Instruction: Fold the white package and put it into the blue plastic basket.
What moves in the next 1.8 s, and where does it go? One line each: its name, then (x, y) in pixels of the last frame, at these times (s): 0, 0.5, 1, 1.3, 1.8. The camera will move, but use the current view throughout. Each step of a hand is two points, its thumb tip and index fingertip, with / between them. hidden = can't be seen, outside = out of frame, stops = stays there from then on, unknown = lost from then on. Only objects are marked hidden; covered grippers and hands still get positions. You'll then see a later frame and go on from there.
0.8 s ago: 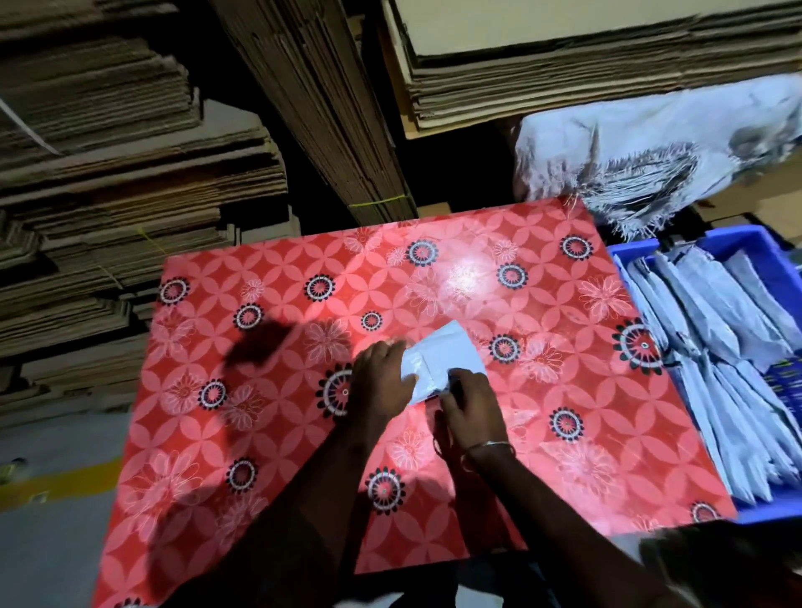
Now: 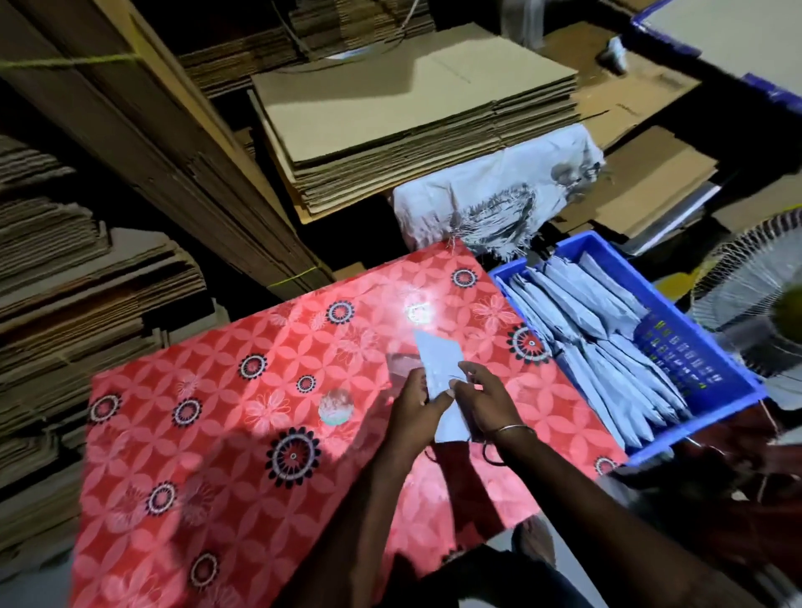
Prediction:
white package: (442, 386) (586, 381) (641, 367) (628, 371) (621, 375)
left hand: (455, 394)/(443, 378) (585, 375)/(593, 367) (648, 345)/(640, 357) (632, 346)/(631, 359) (618, 344)/(615, 363)
right hand: (448, 384)/(453, 370) (586, 377)/(582, 368) (638, 367)/(628, 366) (626, 369)/(610, 369) (620, 388)/(611, 379)

